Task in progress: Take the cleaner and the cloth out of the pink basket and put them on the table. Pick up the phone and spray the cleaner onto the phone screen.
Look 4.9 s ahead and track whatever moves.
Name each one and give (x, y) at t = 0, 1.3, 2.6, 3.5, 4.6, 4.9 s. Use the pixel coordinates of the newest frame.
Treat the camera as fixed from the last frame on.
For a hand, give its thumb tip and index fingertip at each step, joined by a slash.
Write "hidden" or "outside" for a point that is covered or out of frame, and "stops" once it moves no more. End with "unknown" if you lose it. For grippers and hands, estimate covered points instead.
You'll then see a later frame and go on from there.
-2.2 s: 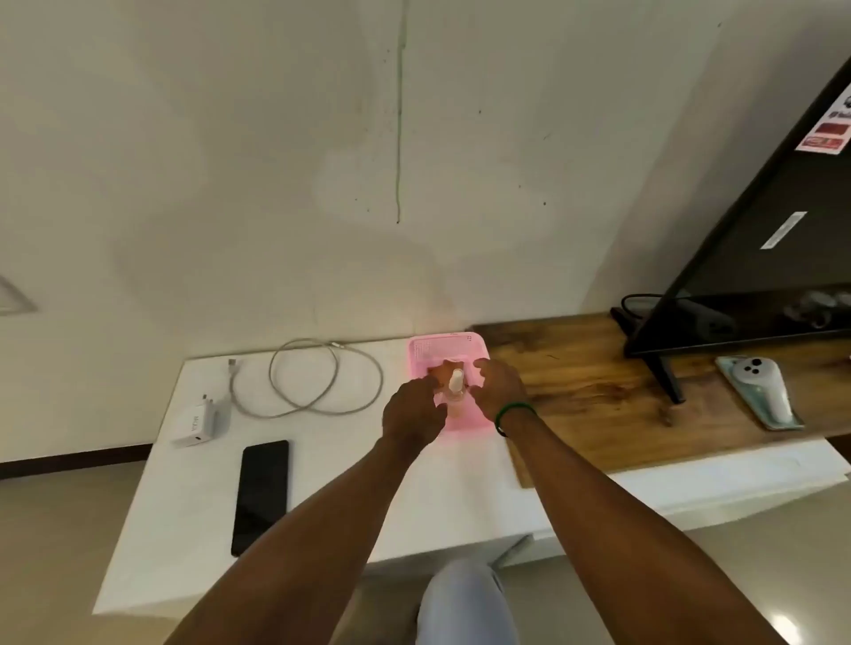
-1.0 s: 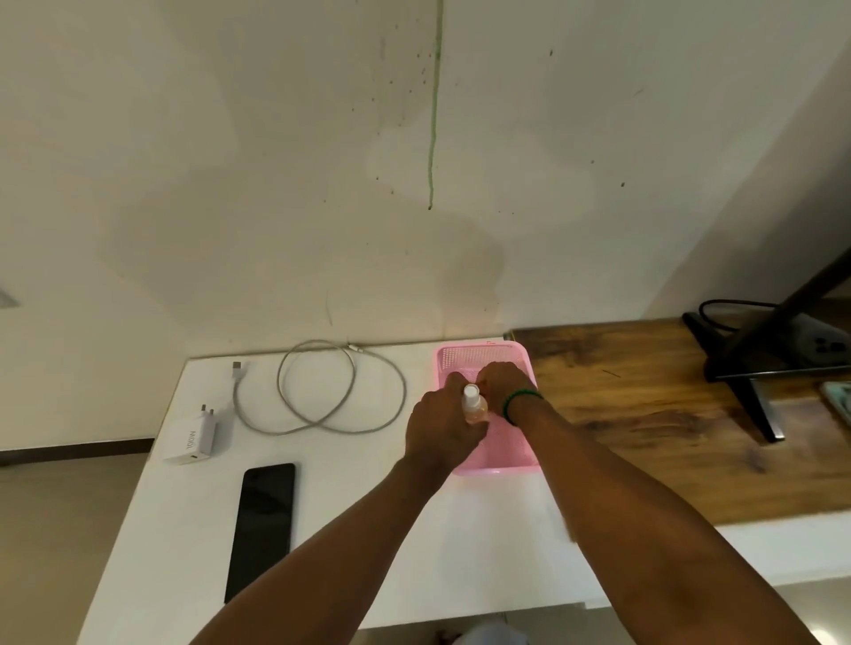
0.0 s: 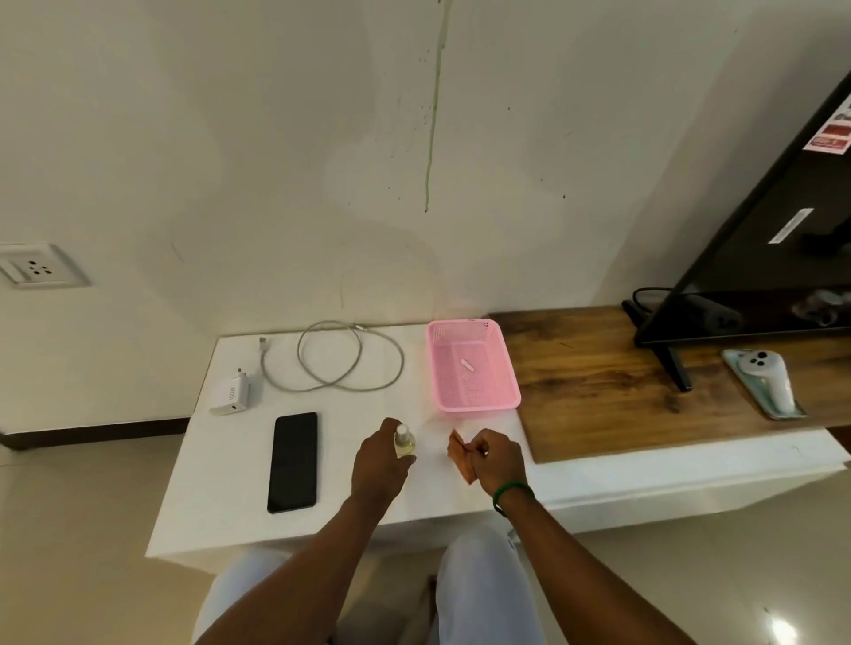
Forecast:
left hand: (414, 456)/(401, 434) (331, 452)/(312, 423) (418, 452)/(411, 435) (421, 453)/(409, 427) (410, 476)/(385, 431) (301, 447)/(307, 421)
right hand: (467, 448)/(473, 460) (441, 397)/(452, 387) (394, 432)/(402, 428) (443, 349)/(451, 336) (508, 457)/(526, 427) (455, 398)/(467, 375)

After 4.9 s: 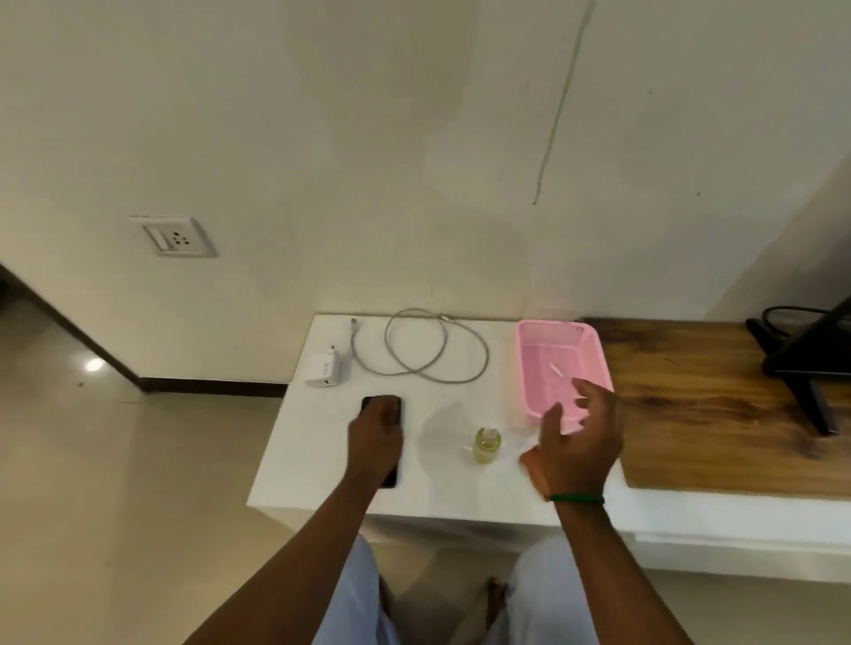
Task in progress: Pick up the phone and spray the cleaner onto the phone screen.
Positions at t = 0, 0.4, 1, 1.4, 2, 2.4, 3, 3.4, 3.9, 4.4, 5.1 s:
small clear spray bottle of yellow cleaner: (487, 446) (487, 446) (487, 446) (487, 446) (487, 446) (487, 446) (488, 441) (497, 418) (546, 396) (606, 468) (600, 484)
black smartphone: (383, 439) (383, 439) (371, 437) (368, 427) (386, 441) (399, 462) (393, 445) (400, 438) (416, 438) (423, 452) (434, 453)
left hand: (389, 429)/(395, 405) (343, 423)/(340, 434) (355, 415)/(359, 430) (342, 404)/(361, 420) (333, 413)/(384, 407) (344, 427)/(403, 423) (338, 417)/(404, 413) (343, 408)/(409, 406) (351, 399)/(422, 397) (351, 404)/(431, 399) (358, 400)/(446, 396)
right hand: (557, 405)/(575, 383) (394, 449)/(398, 438) (388, 446)/(389, 446) (391, 437)/(389, 438) (412, 448)/(416, 459) (480, 449)/(487, 439) (466, 452)/(488, 426) (470, 423)/(497, 405) (533, 392)/(537, 352) (595, 428)/(655, 352) (584, 453)/(605, 372)

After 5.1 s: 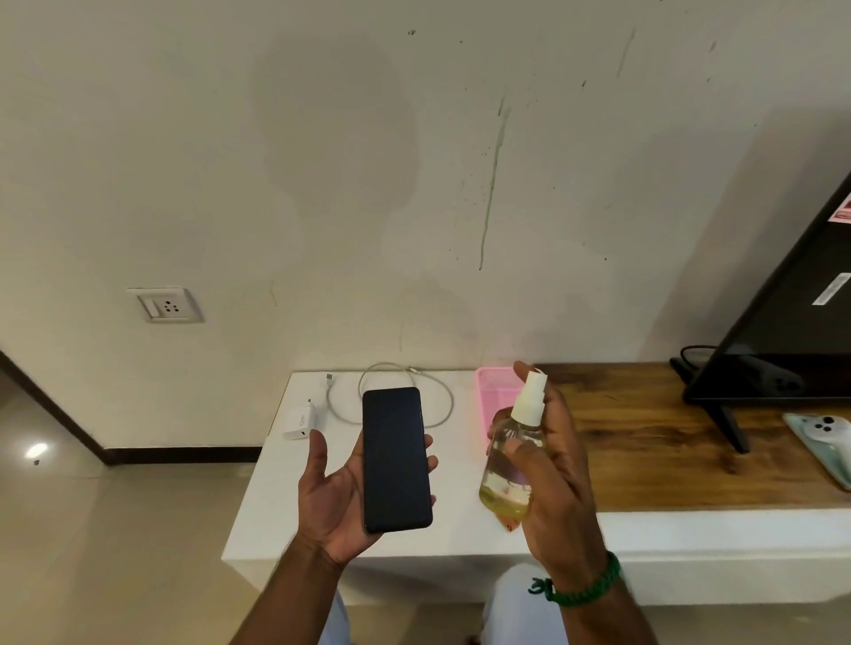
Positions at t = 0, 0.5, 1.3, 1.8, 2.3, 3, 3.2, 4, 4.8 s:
small clear spray bottle of yellow cleaner: (512, 459) (487, 468) (416, 444) (415, 429) (438, 429) (431, 457) (430, 421) (429, 454) (460, 407)
black smartphone: (396, 459) (395, 438) (391, 432) (392, 433) (387, 423) (383, 412) (387, 425) (372, 419) (368, 425)
left hand: (335, 427)/(409, 424) (336, 409)/(405, 404) (332, 405)/(401, 391) (332, 408)/(400, 391) (326, 399)/(396, 387) (319, 391)/(390, 379) (321, 401)/(390, 388) (308, 398)/(380, 387) (310, 404)/(381, 396)
right hand: (499, 436)/(511, 380) (461, 436)/(497, 379) (402, 442)/(405, 377) (407, 429)/(402, 370) (421, 429)/(425, 371) (412, 457)/(418, 396) (418, 417)/(417, 361) (414, 455)/(414, 398) (442, 418)/(466, 362)

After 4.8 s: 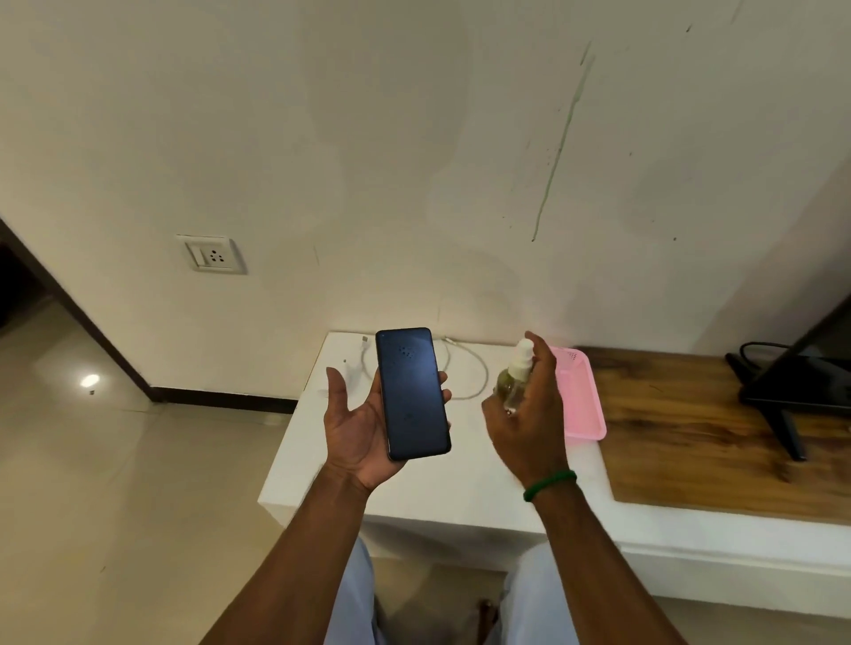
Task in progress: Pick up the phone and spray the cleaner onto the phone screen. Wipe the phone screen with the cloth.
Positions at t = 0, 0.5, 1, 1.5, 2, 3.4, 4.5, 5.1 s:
small clear spray bottle of yellow cleaner: (513, 384) (505, 430) (500, 433) (503, 435) (499, 443) stops
small orange cloth: (548, 482) (548, 482) (548, 482) (548, 482) (548, 482) (548, 444) (452, 388) (451, 390)
black smartphone: (412, 392) (408, 404) (416, 411) (420, 408) (427, 411) (440, 425) (442, 457) (444, 456)
left hand: (357, 365)/(425, 365) (356, 376)/(416, 376) (369, 380)/(419, 385) (371, 378)/(424, 382) (377, 380)/(431, 383) (381, 387)/(452, 391) (403, 404)/(474, 404) (393, 403)/(471, 409)
right hand: (490, 393)/(521, 338) (482, 440)/(502, 418) (482, 440)/(500, 422) (482, 444)/(506, 421) (551, 474)/(555, 467) (560, 421)/(566, 413) (438, 417)/(428, 389) (428, 415)/(414, 395)

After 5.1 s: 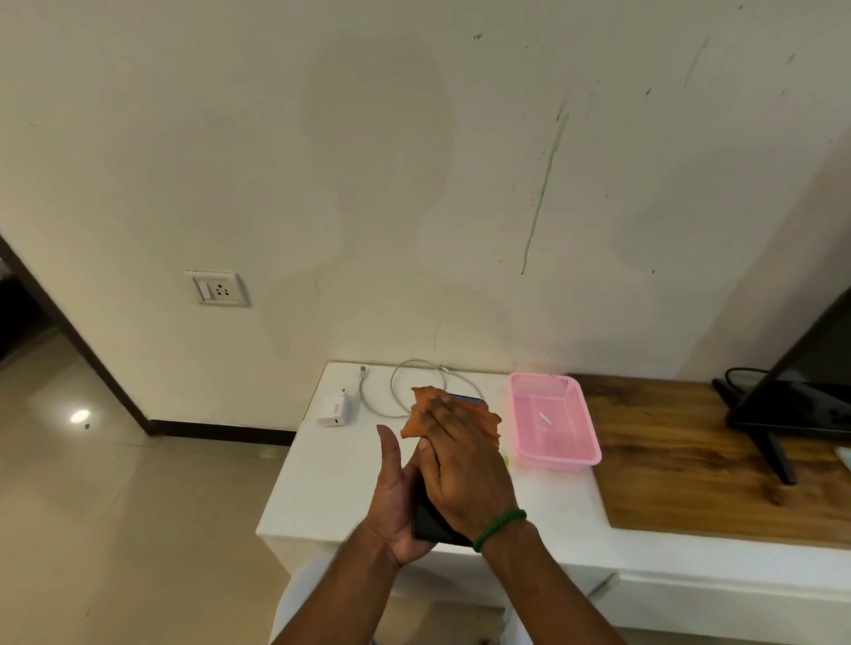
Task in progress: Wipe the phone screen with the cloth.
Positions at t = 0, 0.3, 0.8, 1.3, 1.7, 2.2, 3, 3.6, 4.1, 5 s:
small orange cloth: (445, 414) (431, 405) (453, 408) (498, 429) (514, 439) (485, 430) (419, 394) (419, 400) (442, 390) (440, 386)
black smartphone: (440, 479) (448, 483) (444, 473) (432, 462) (426, 460) (430, 459) stops
left hand: (391, 426)/(466, 433) (394, 432)/(465, 439) (392, 431)/(461, 436) (379, 418)/(451, 427) (372, 416)/(446, 424) (376, 416)/(448, 424) (387, 426)/(449, 433) (390, 425)/(449, 430) (392, 427)/(453, 433) (392, 424)/(453, 436)
right hand: (425, 438)/(411, 420) (445, 425)/(420, 420) (466, 417)/(449, 401) (503, 402)/(497, 405) (519, 394)/(507, 383) (477, 397)/(491, 409) (433, 402)/(420, 390) (434, 422)/(420, 410) (453, 400)/(444, 392) (453, 401)/(445, 388)

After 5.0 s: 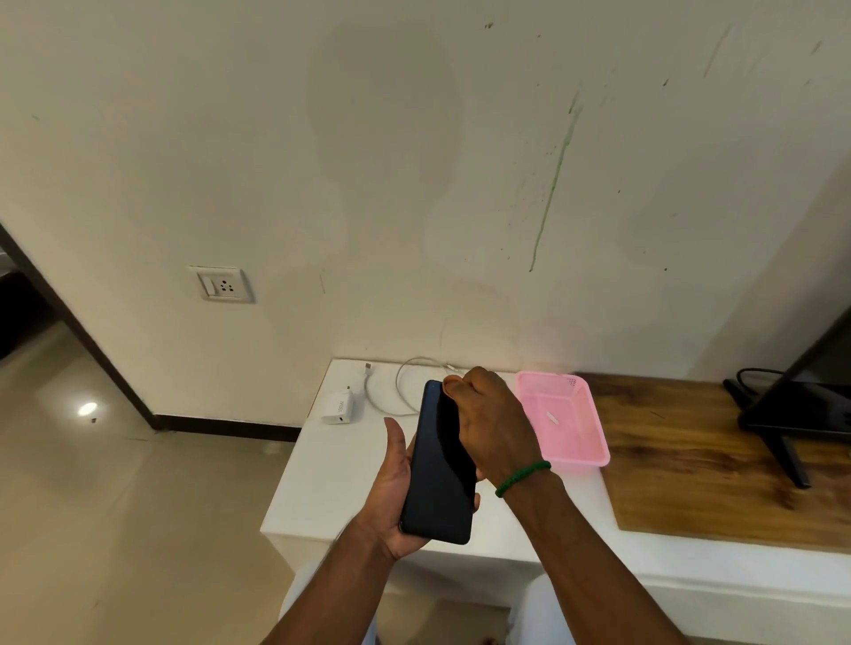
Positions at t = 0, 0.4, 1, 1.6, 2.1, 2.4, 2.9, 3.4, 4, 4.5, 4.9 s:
small orange cloth: (448, 387) (420, 410) (451, 387) (441, 396) (434, 401) (467, 382) (468, 399) (465, 440) (474, 374) (460, 418) (464, 407)
black smartphone: (441, 461) (441, 462) (445, 458) (444, 455) (447, 455) (448, 451) (445, 446) (440, 441) (445, 442) (438, 435) (442, 442)
left hand: (399, 425)/(462, 437) (407, 420)/(461, 425) (403, 421)/(464, 430) (400, 418)/(461, 426) (405, 415)/(462, 421) (413, 416)/(471, 429) (414, 418)/(464, 427) (408, 412)/(464, 422) (416, 413)/(466, 421) (403, 409)/(455, 418) (410, 412)/(462, 425)
right hand: (461, 402)/(453, 389) (429, 440)/(420, 418) (461, 406)/(453, 392) (448, 418)/(443, 401) (441, 428)/(434, 407) (480, 399)/(468, 383) (475, 426)/(470, 404) (467, 468)/(466, 443) (485, 406)/(475, 382) (459, 443)/(459, 421) (469, 430)/(465, 413)

